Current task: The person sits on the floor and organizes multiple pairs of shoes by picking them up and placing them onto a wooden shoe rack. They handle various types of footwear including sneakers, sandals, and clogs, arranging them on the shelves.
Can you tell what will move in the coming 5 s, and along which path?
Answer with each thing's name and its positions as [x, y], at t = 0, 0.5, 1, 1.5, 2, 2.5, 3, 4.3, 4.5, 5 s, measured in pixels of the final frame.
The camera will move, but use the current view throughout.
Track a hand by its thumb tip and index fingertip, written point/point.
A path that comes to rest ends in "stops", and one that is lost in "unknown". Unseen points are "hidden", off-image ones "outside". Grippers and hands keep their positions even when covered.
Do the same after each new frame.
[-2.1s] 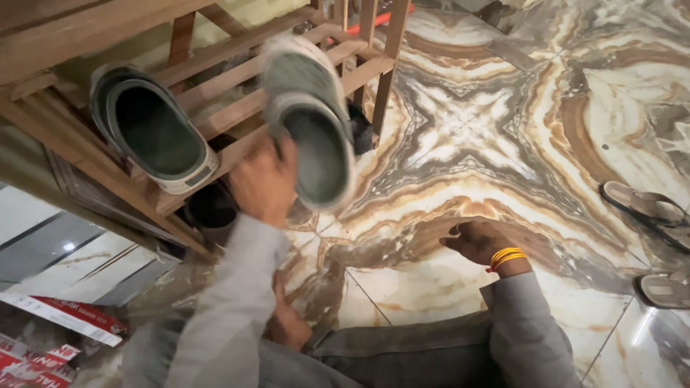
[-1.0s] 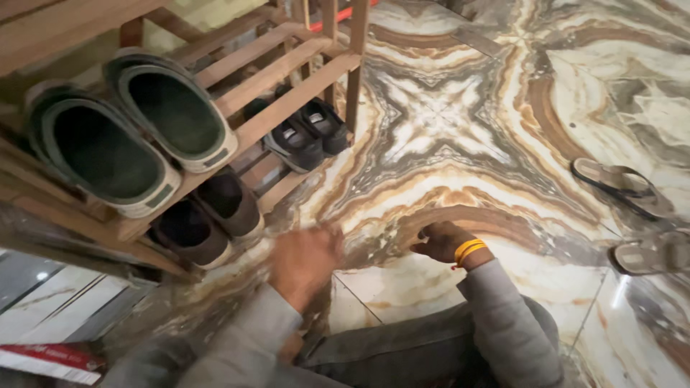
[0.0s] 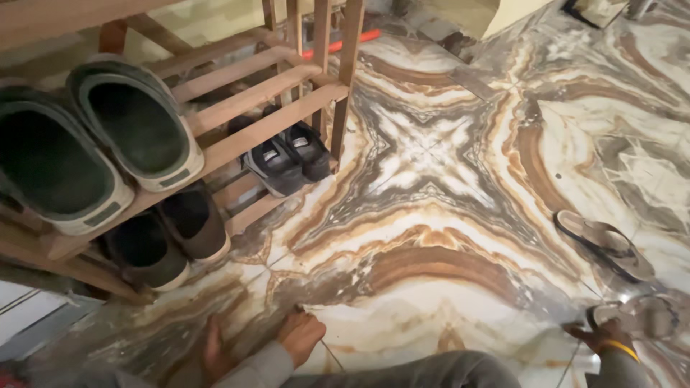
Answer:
beige flip-flop: [641, 317] [637, 318] [430, 314] [265, 331] [271, 328] [284, 286] [315, 293] [292, 70] stops
left hand: [319, 333]/[315, 336] [310, 335]/[311, 338] [305, 334]/[310, 335] [266, 310]/[264, 301] [274, 318]/[267, 305] [295, 295]/[282, 269] [316, 288]/[313, 278] [316, 152]/[314, 139] [354, 291]/[355, 276] [348, 294]/[343, 293]
right hand: [554, 328]/[584, 310] [564, 313]/[587, 322] [394, 260]/[400, 264] [322, 365]/[323, 322] [322, 348]/[331, 322] [307, 325]/[318, 287] [329, 328]/[343, 303] [359, 349]/[374, 333] [391, 332]/[398, 307] [512, 251]/[543, 230]

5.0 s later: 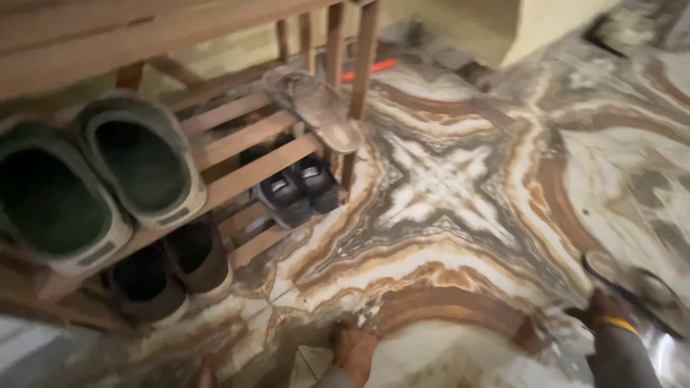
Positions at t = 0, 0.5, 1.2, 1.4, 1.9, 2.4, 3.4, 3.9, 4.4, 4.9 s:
beige flip-flop: [636, 291] [642, 291] [441, 286] [369, 306] [293, 341] [310, 266] [274, 128] stops
left hand: [369, 336]/[364, 334] [386, 350]/[377, 347] [352, 347]/[357, 337] [308, 339]/[309, 337] [291, 357]/[274, 335] [286, 280]/[267, 251] outside outside/[318, 380] [252, 383]/[247, 356] outside/[315, 379]
right hand: [553, 308]/[590, 287] [572, 296]/[605, 281] [429, 311]/[431, 285] [350, 366]/[346, 318] outside/[325, 378] [415, 373]/[436, 345] outside/[391, 363] [330, 257]/[356, 223] [291, 125]/[303, 126] [280, 227]/[274, 200]

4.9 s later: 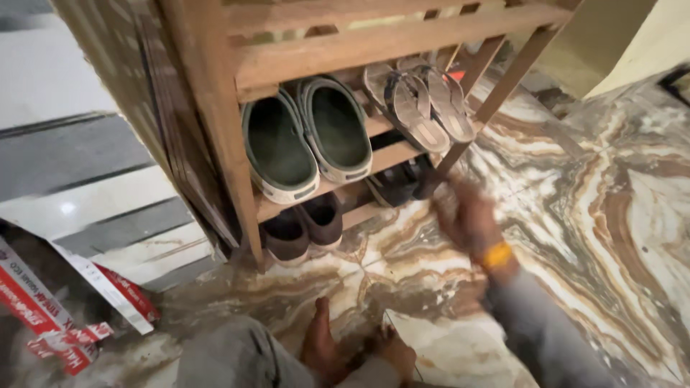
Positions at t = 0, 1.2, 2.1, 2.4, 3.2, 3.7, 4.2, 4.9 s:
brown slip-on shoe: [322, 220] [428, 278] outside stops
brown slip-on shoe: [285, 235] [285, 235] [284, 229] [358, 263] outside stops
black lace-up sneaker: [390, 185] [390, 185] [390, 185] [390, 185] [390, 185] [390, 185] [393, 188] [494, 343]
left hand: [391, 349]/[386, 337] [427, 335]/[427, 318] [321, 254]/[297, 237] [398, 321]/[401, 302] [403, 314]/[406, 298] [385, 351]/[384, 326] [385, 358]/[386, 320] [385, 347]/[386, 334]
right hand: [439, 200]/[440, 176] [447, 349]/[442, 307] [451, 315]/[463, 304] [423, 335]/[426, 292] [497, 306]/[520, 306] [405, 289]/[410, 262] [396, 225]/[404, 203] [533, 331]/[540, 320]

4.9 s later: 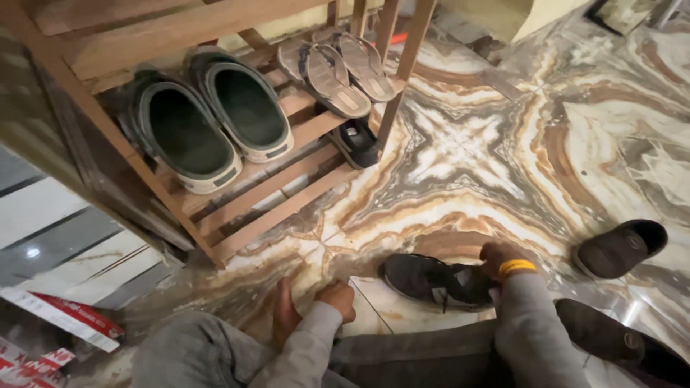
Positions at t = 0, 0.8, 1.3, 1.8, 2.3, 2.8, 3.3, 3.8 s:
green clog with white sole: [241, 105] [241, 105] [241, 105] [241, 105] [241, 105] [256, 114] [462, 235] [528, 243]
black lace-up sneaker: [440, 281] [554, 212] stops
black lace-up sneaker: [357, 141] [357, 141] [371, 137] [415, 220] [455, 267] stops
left hand: [344, 308]/[345, 297] [374, 273]/[365, 241] [399, 175]/[383, 137] [435, 271]/[428, 269] [352, 199]/[354, 177] [299, 176]/[285, 157] [431, 306]/[453, 285] [305, 184]/[295, 164]
right hand: [476, 264]/[483, 252] [430, 268]/[443, 285] [408, 286]/[421, 291] [414, 327]/[418, 324] [408, 311]/[427, 315] [397, 290]/[410, 294] [476, 242]/[493, 246] [532, 243]/[520, 242]

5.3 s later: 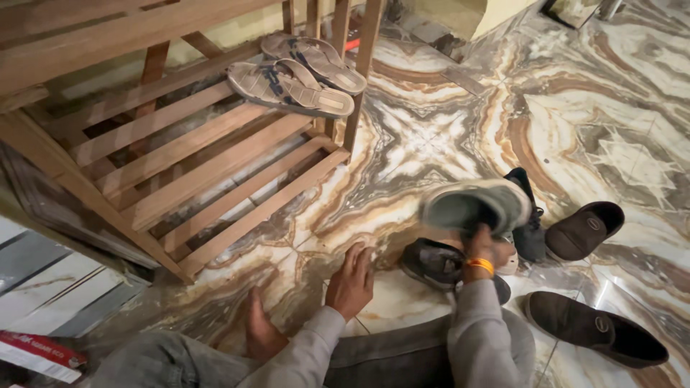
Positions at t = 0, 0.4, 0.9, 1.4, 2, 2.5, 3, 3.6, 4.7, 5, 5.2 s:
green clog with white sole: [474, 207] [449, 214] stops
beige flip-flop: [318, 60] [318, 60] [318, 60] [318, 60] [318, 60] [312, 64] [405, 151] [529, 231] stops
beige flip-flop: [289, 88] [289, 88] [285, 88] [484, 180] [538, 264] stops
black lace-up sneaker: [442, 266] [442, 266] [442, 266] [442, 266] [442, 266] [442, 266] [442, 266] [442, 266] [442, 266] [442, 266] [460, 265]
left hand: [372, 272]/[370, 248] [356, 293]/[350, 269] [351, 300]/[349, 273] [352, 304]/[350, 282] [352, 311]/[350, 273] [352, 300]/[347, 280] [355, 305]/[351, 286] [357, 314]/[351, 274] [335, 302]/[327, 293] stops
right hand: [484, 227]/[501, 245] [448, 208]/[449, 204] [269, 115]/[273, 112] [488, 181]/[493, 182] [427, 195]/[433, 189] [296, 81]/[309, 84] [423, 142]/[422, 147] [450, 205]/[458, 203] [365, 299]/[369, 284] [393, 248]/[405, 249] [405, 239]/[427, 237]

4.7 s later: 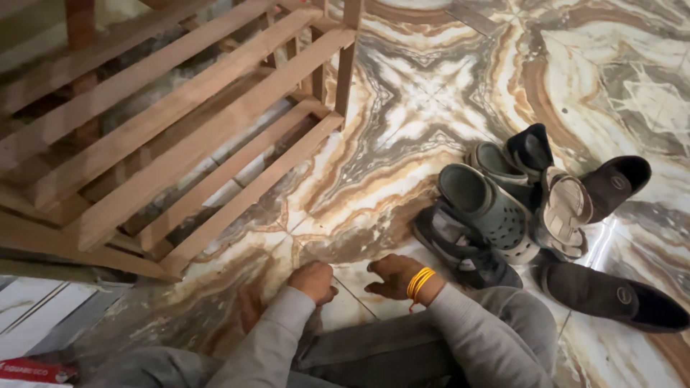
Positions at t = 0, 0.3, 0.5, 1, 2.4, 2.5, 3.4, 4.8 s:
black lace-up sneaker: [464, 250] [464, 250] [474, 252] [424, 255] [362, 236] [356, 241] [281, 200] [211, 177]
left hand: [335, 292]/[326, 281] [335, 294]/[324, 285] [333, 293]/[326, 281] [333, 291]/[327, 279] [381, 284]/[353, 293] [380, 283]/[353, 299] [304, 241]/[311, 247] [342, 254]/[336, 256]
right hand: [367, 290]/[372, 271] [397, 232]/[410, 230] [410, 220]/[433, 216] [365, 253]/[378, 247] [392, 245]/[397, 245] [384, 245]/[390, 248] [367, 229]/[375, 242] [368, 250]/[379, 250]

